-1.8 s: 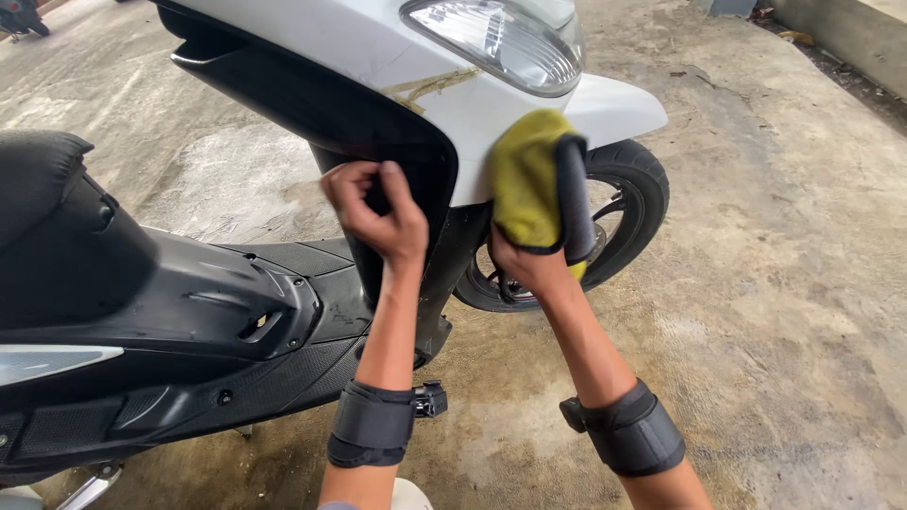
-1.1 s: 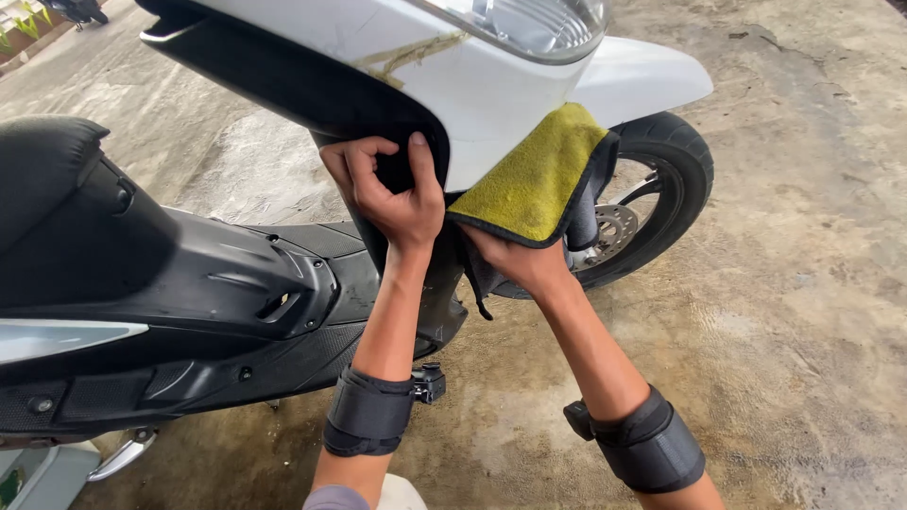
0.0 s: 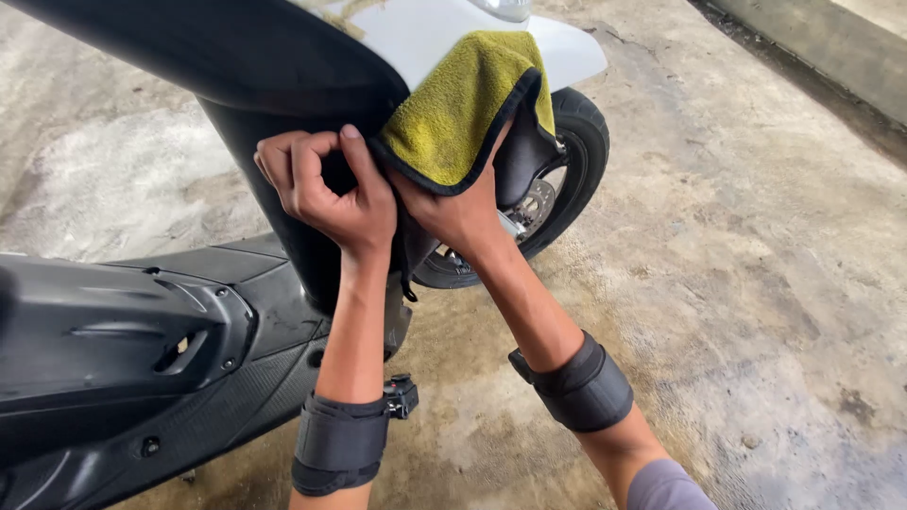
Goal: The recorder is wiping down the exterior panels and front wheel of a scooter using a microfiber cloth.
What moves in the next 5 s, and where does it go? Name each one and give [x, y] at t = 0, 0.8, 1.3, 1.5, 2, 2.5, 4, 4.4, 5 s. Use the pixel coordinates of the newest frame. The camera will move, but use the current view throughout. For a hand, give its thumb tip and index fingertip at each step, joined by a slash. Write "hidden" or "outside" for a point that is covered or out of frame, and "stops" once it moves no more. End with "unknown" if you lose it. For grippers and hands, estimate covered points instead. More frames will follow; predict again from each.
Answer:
yellow and grey microfiber cloth: [468, 113] [466, 119] [485, 120] [474, 114] [488, 110] [511, 121] [500, 122] [488, 140] [489, 133]
left hand: [349, 134]/[344, 158] [355, 132]/[347, 156] [357, 134]/[351, 156] [360, 134]/[352, 157] [356, 128]/[351, 153] [352, 113]/[344, 157] [302, 125]/[313, 177] [294, 126]/[316, 168] [281, 150]/[302, 166]
right hand: [382, 171]/[431, 89] [408, 199]/[429, 108] [413, 161]/[422, 139] [429, 185]/[404, 141] [405, 156]/[422, 129] [443, 157]/[458, 130] [429, 173]/[444, 139] [402, 195]/[406, 171] [409, 186]/[415, 161]

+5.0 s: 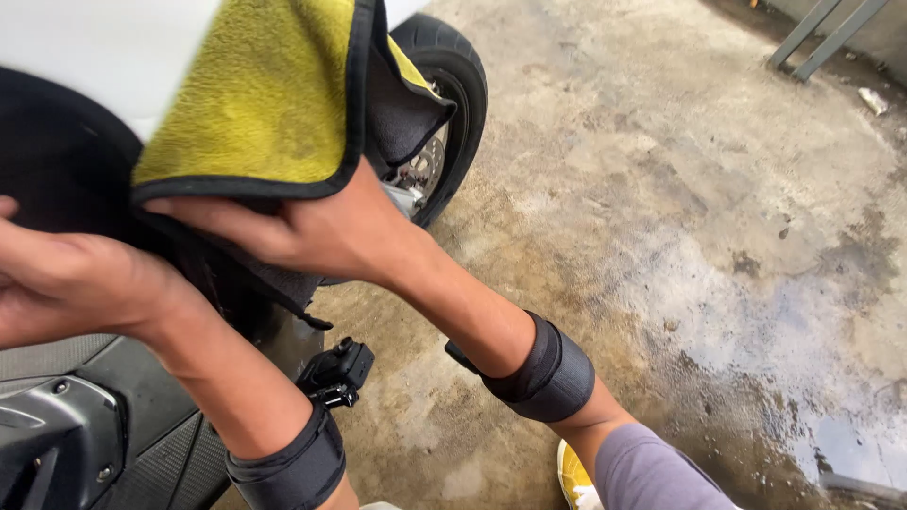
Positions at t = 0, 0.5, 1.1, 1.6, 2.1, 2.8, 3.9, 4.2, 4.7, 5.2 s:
yellow and grey microfiber cloth: [283, 99] [279, 135] [297, 56] [297, 49] [305, 99] [310, 129] outside outside outside outside
left hand: outside/[25, 217] outside/[28, 198] outside/[38, 207] outside/[40, 210] outside/[50, 201] outside/[51, 175] unknown
right hand: [181, 219]/[177, 175] [185, 225]/[186, 168] [180, 184]/[188, 146] [179, 199]/[210, 161] [280, 231]/[248, 197] [254, 211]/[237, 186] outside outside outside outside

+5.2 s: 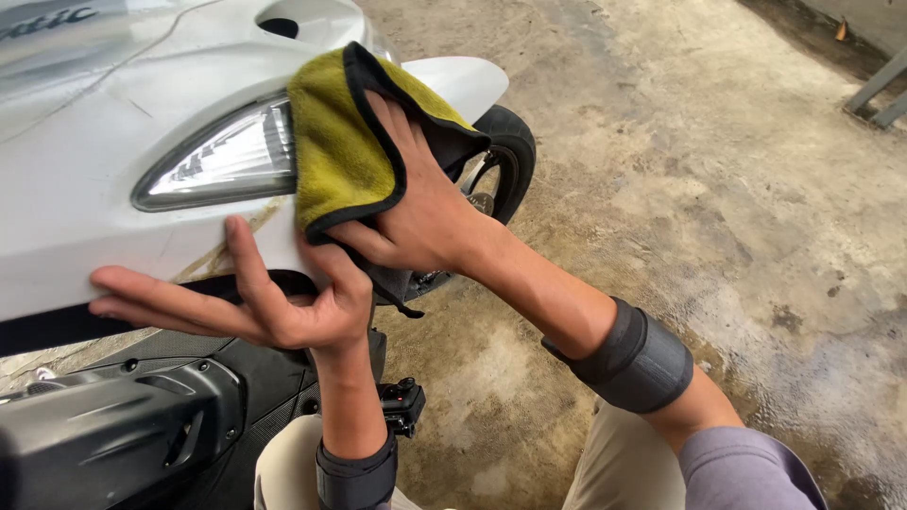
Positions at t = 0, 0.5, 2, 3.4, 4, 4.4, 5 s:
yellow and grey microfiber cloth: [366, 142] [351, 130] [331, 118] [277, 120] [380, 103] [306, 136] [298, 136]
left hand: [287, 237]/[226, 208] [288, 237]/[227, 216] [283, 246]/[240, 227] [291, 244]/[238, 233] [290, 249]/[244, 235] [305, 242]/[258, 231] [325, 216]/[269, 234]
right hand: [328, 225]/[309, 128] [317, 214]/[324, 99] [295, 196]/[304, 78] [265, 223]/[263, 66] [334, 149]/[337, 68] [299, 264]/[277, 95] [307, 260]/[267, 139]

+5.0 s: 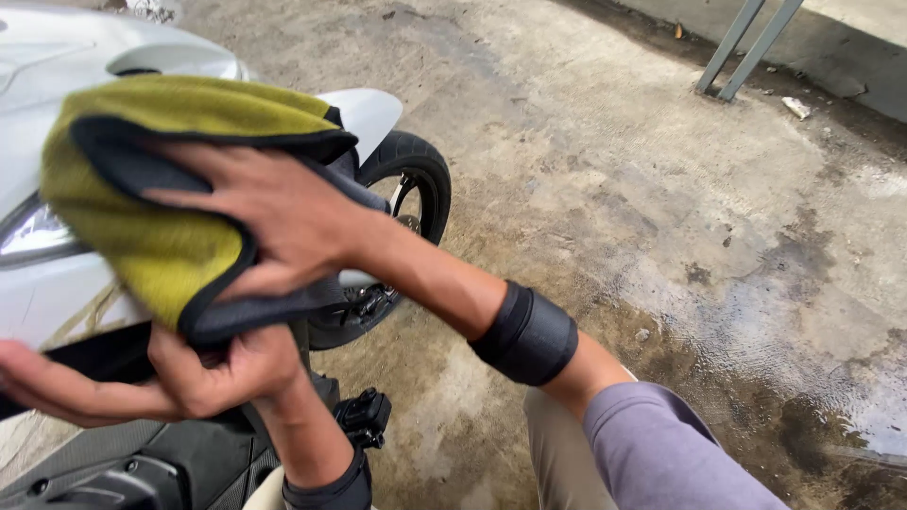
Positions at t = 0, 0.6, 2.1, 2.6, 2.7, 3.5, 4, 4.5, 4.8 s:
yellow and grey microfiber cloth: [177, 184] [255, 147] [184, 246] [215, 235] [221, 233] [264, 217] [260, 198] [243, 213] [247, 205]
left hand: [219, 257]/[159, 287] [387, 260]/[373, 244] [437, 284]/[424, 237] [426, 267]/[405, 230] [423, 266]/[404, 233] [413, 279]/[398, 256] [421, 276]/[405, 263] [428, 272]/[415, 260] [409, 265]/[398, 253]
right hand: [212, 308]/[140, 191] [233, 212]/[243, 111] [199, 290]/[165, 187] unknown

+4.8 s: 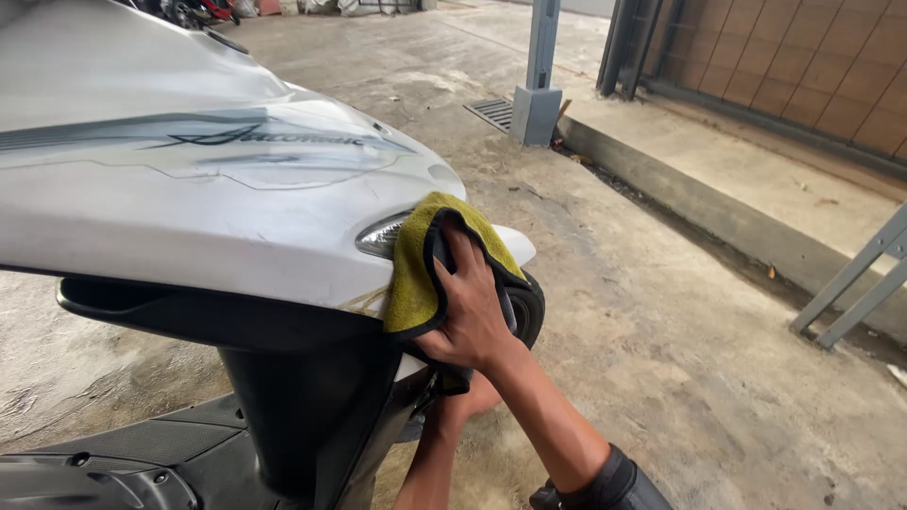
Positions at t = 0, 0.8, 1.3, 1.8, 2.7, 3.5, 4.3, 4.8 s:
yellow and grey microfiber cloth: [437, 266] [437, 263] [435, 270] [425, 265] [420, 272] [417, 279] [423, 270] [402, 266]
left hand: [483, 377]/[473, 362] [435, 445]/[428, 422] [434, 453]/[428, 427] [438, 468]/[433, 440] [448, 453]/[444, 422] [443, 421]/[441, 388] [444, 438]/[441, 403] [440, 441]/[436, 404]
right hand: [400, 322]/[416, 241] [396, 319]/[418, 233] [396, 322]/[418, 237] [381, 321]/[404, 230] [380, 332]/[406, 241] [381, 332]/[403, 248] [380, 319]/[406, 229] [364, 321]/[389, 238]

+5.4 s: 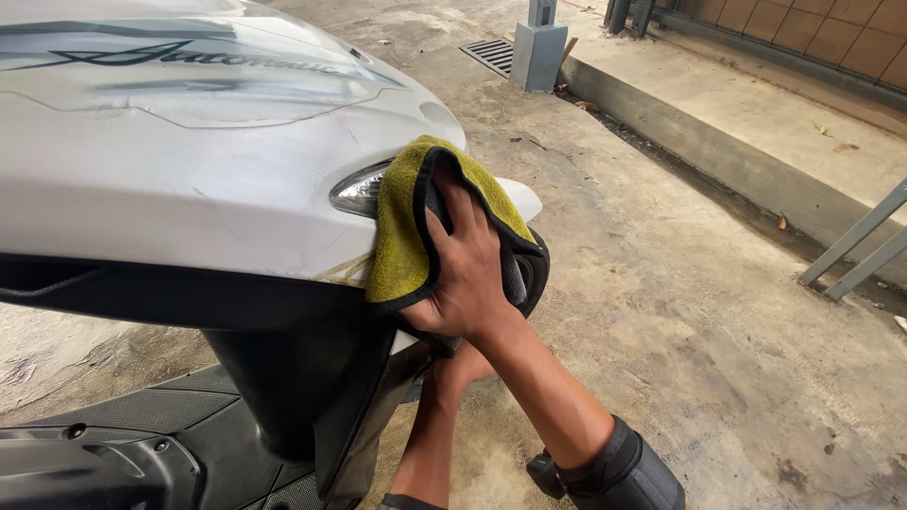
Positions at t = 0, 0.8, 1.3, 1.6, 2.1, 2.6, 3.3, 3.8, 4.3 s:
left hand: [449, 406]/[445, 368] [453, 394]/[449, 352] [442, 378]/[438, 335] [438, 397]/[432, 354] [451, 424]/[444, 380] [438, 393]/[429, 348] [488, 352]/[478, 301] [507, 342]/[494, 288] [506, 362]/[494, 308]
right hand: [380, 285]/[409, 191] [382, 275]/[401, 190] [392, 275]/[409, 187] [390, 278]/[409, 188] [387, 279]/[408, 183] [390, 284]/[409, 195] [384, 281]/[406, 188] [400, 281]/[418, 194] [400, 286]/[420, 194]

